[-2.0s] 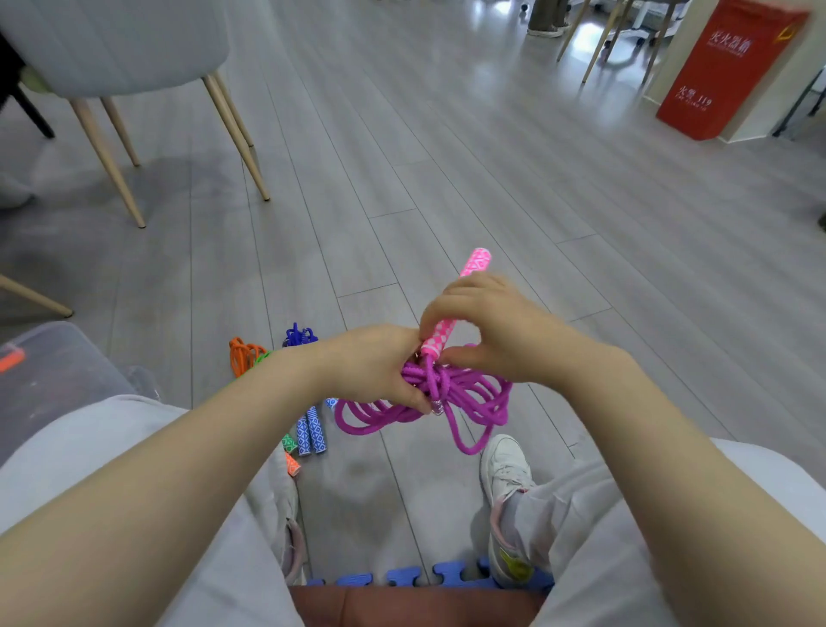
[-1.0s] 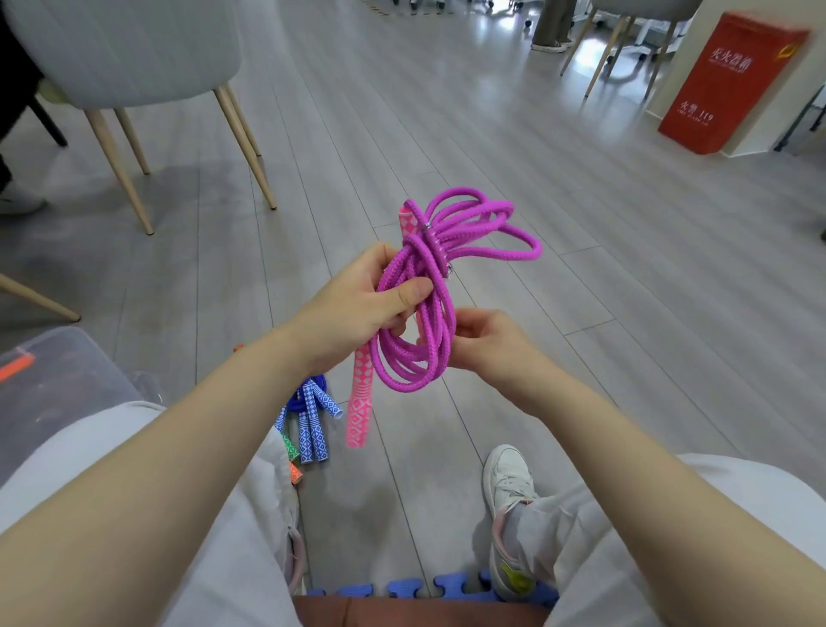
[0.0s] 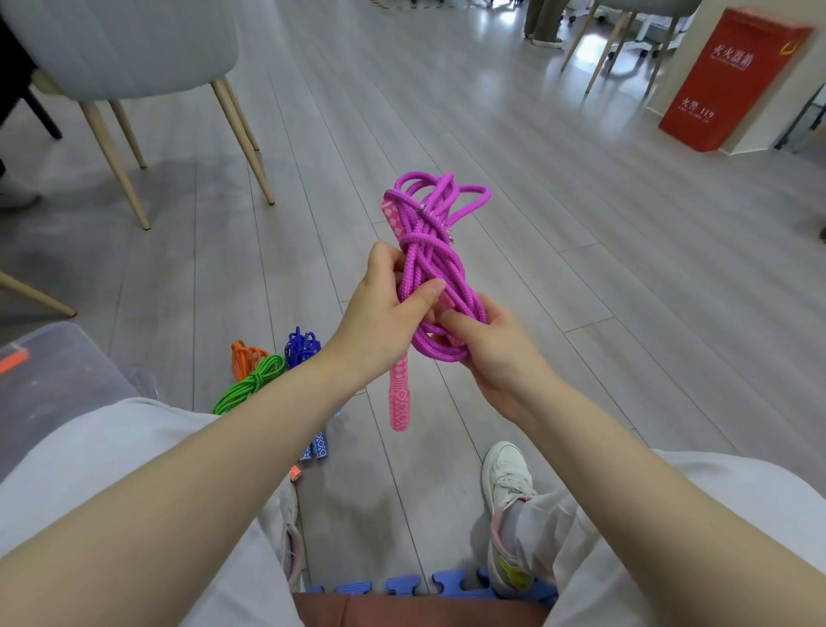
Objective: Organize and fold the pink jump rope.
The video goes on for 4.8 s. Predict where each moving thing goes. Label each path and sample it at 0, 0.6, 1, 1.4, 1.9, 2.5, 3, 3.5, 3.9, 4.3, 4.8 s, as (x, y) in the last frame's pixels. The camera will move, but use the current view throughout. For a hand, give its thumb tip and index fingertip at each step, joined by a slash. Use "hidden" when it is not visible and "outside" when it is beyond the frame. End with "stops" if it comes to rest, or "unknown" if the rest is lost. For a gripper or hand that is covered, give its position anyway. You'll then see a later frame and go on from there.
pink jump rope: (426, 252) (406, 251) (406, 269) (407, 268) (402, 234) (376, 236) (452, 278) (437, 303) (426, 295) (427, 282) (396, 234)
left hand: (437, 278)/(417, 268) (423, 264)/(429, 263) (422, 272)/(427, 281) (426, 267)/(435, 280) (422, 255)/(423, 252) (378, 222)/(383, 214) (459, 317)/(462, 263) (451, 325)/(456, 298) (442, 316)/(444, 286) (440, 288)/(432, 266) (372, 202)/(405, 206)
right hand: (434, 313)/(431, 306) (434, 310)/(426, 298) (431, 316)/(423, 341) (428, 315)/(414, 319) (427, 306)/(445, 315) (446, 318)/(445, 332) (448, 296)/(473, 256) (445, 304)/(460, 304) (444, 292)/(439, 282) (458, 282)/(457, 259) (443, 323)/(456, 336)

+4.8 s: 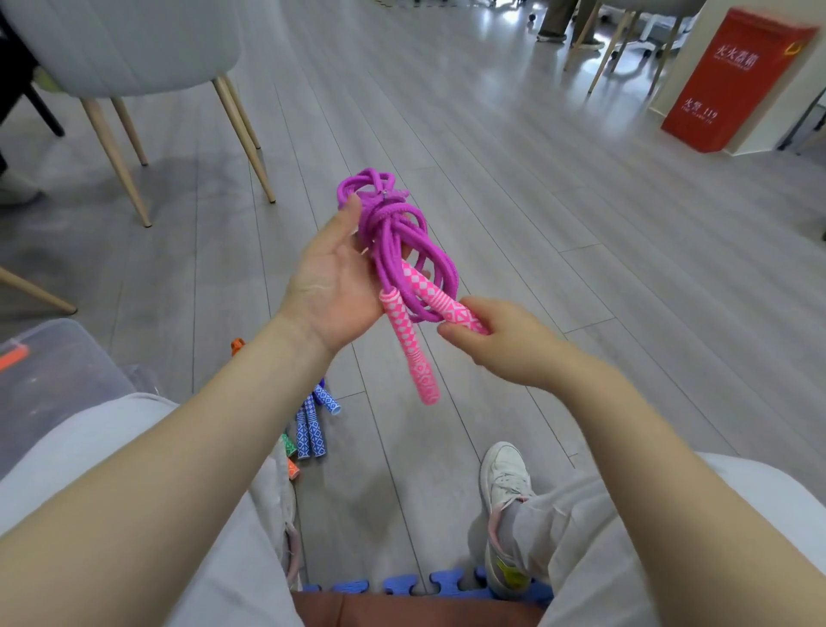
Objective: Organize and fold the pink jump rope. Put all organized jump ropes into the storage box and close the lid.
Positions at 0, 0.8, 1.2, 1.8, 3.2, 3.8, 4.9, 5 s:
pink jump rope: (394, 233) (343, 242) (322, 229) (364, 270) (298, 343) (291, 362) (265, 357) (265, 357)
left hand: (370, 201)/(403, 205) (305, 184)/(311, 210) (256, 164)/(273, 200) (318, 204)/(330, 236) (291, 332)/(294, 330) (279, 359)/(284, 354) (114, 451)/(94, 436) (111, 477)/(90, 460)
right hand: (440, 323)/(453, 336) (430, 304)/(481, 334) (443, 297)/(495, 326) (441, 324)/(469, 358) (292, 356)/(306, 357) (282, 375)/(304, 367) (142, 421)/(116, 404) (150, 433)/(120, 421)

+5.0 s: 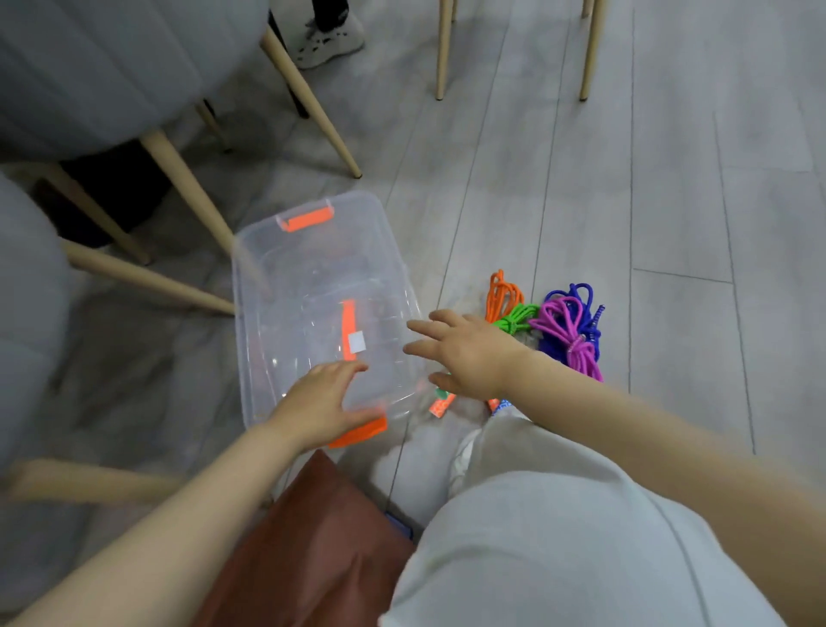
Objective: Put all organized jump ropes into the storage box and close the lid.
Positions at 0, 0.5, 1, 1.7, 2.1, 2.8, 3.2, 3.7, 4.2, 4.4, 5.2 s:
pink jump rope: (574, 340) (574, 340) (574, 340) (574, 340) (574, 340) (636, 369) (588, 357) (586, 365) (642, 340) (719, 329) (776, 427)
clear storage box with orange latches: (329, 317) (331, 313) (492, 220) outside outside outside stops
left hand: (388, 408)/(366, 365) (388, 412)/(384, 388) (483, 373)/(495, 346) (703, 354)/(735, 361) (737, 414)/(730, 400) (607, 345)/(628, 325) (550, 343)/(597, 326) (572, 361)/(589, 347) (629, 351)/(652, 316) (692, 342)/(724, 307) (743, 404)/(767, 411)
right hand: (428, 374)/(404, 342) (444, 355)/(418, 346) (615, 351)/(569, 318) outside (821, 443)/(795, 438) (702, 416)/(674, 393) (576, 385)/(610, 365) (561, 390)/(603, 370) (624, 383)/(633, 388) (703, 378)/(711, 379) (795, 461)/(794, 452)

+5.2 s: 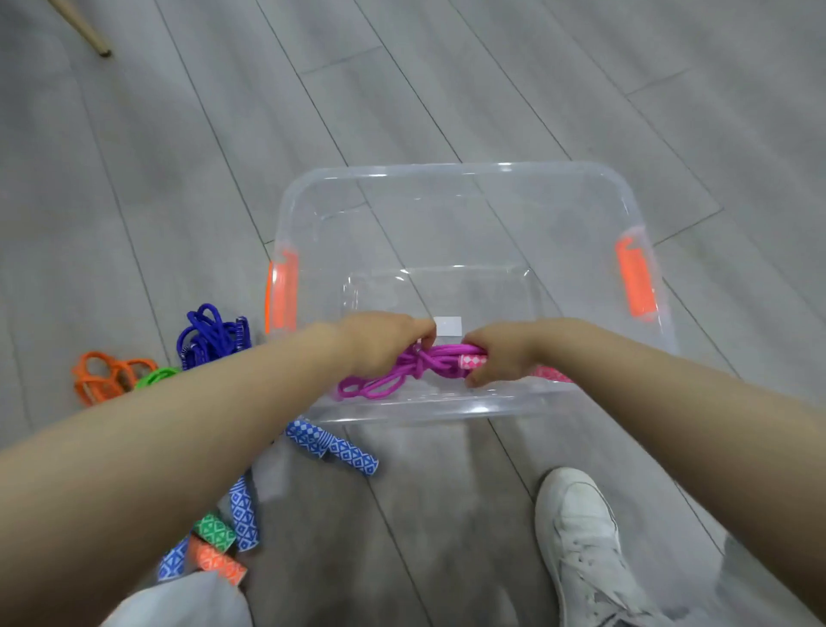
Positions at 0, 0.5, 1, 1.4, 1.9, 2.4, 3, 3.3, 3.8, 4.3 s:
blue jump rope: (225, 339) (225, 339) (225, 339) (225, 339) (220, 378) (234, 380) (170, 408) (234, 359) (421, 304) (430, 291)
left hand: (399, 355)/(424, 344) (416, 357)/(431, 358) (397, 332)/(419, 326) (182, 272)/(217, 263) (180, 418)/(207, 367) (195, 421)/(217, 370) (162, 402)/(173, 347) (171, 367)/(189, 322) (341, 330)/(348, 282) (360, 298)/(382, 265)
right hand: (463, 383)/(467, 364) (461, 385)/(449, 366) (423, 337)/(420, 335) (274, 271)/(250, 256) (216, 409)/(262, 353) (244, 425)/(256, 414) (145, 451)/(158, 453) (228, 390)/(232, 393) (460, 315)/(450, 305) (474, 299)/(462, 279)

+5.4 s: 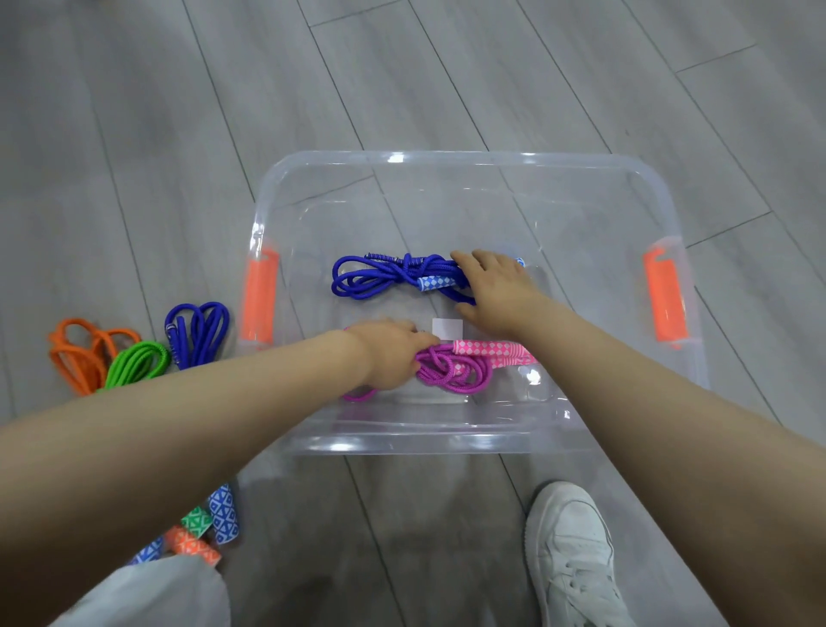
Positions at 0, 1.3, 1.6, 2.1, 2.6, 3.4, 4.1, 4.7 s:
pink jump rope: (439, 366) (420, 385) stops
green jump rope: (137, 366) (137, 366) (132, 408) (140, 408) (76, 394) (107, 287) (451, 346) (440, 332)
left hand: (421, 357)/(438, 335) (64, 361)/(73, 332) (126, 447)/(78, 402) (130, 443)/(90, 405) (42, 415)/(22, 397) outside/(17, 262) (401, 359)/(399, 310) (396, 344)/(417, 314)
right hand: (460, 301)/(457, 254) (111, 324)/(86, 281) (144, 414)/(127, 371) (124, 419)/(77, 387) (27, 430)/(76, 387) (97, 394)/(67, 377) (506, 381)/(472, 354) (487, 340)/(465, 307)

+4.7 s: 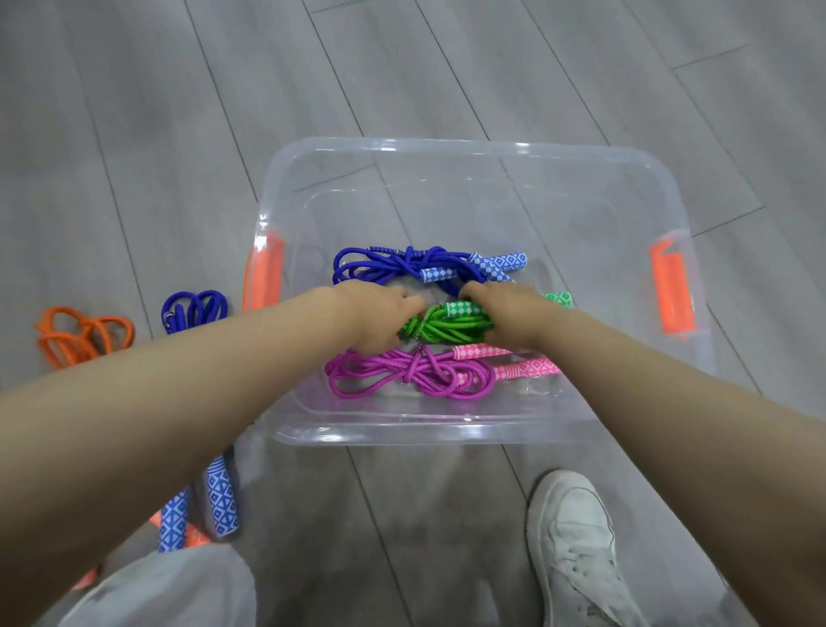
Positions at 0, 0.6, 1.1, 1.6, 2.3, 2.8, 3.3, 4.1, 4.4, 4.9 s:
blue jump rope: (196, 317) (196, 317) (196, 317) (196, 317) (201, 393) (204, 406) (156, 408) (404, 304) (443, 368) (432, 383)
left hand: (400, 334)/(420, 304) (403, 336)/(426, 289) (179, 239)/(192, 182) (107, 393)/(132, 369) (174, 442)/(182, 430) (167, 405)/(193, 378) (112, 415)/(133, 381) (350, 353)/(376, 270) (416, 391)/(440, 337) (409, 359)/(442, 359)
right hand: (489, 331)/(467, 298) (492, 305)/(488, 294) (321, 234)/(278, 203) (168, 391)/(174, 338) (216, 443)/(217, 382) (224, 467)/(211, 393) (110, 482)/(145, 401) (439, 358)/(397, 291) (495, 390)/(452, 352) (466, 380)/(458, 363)

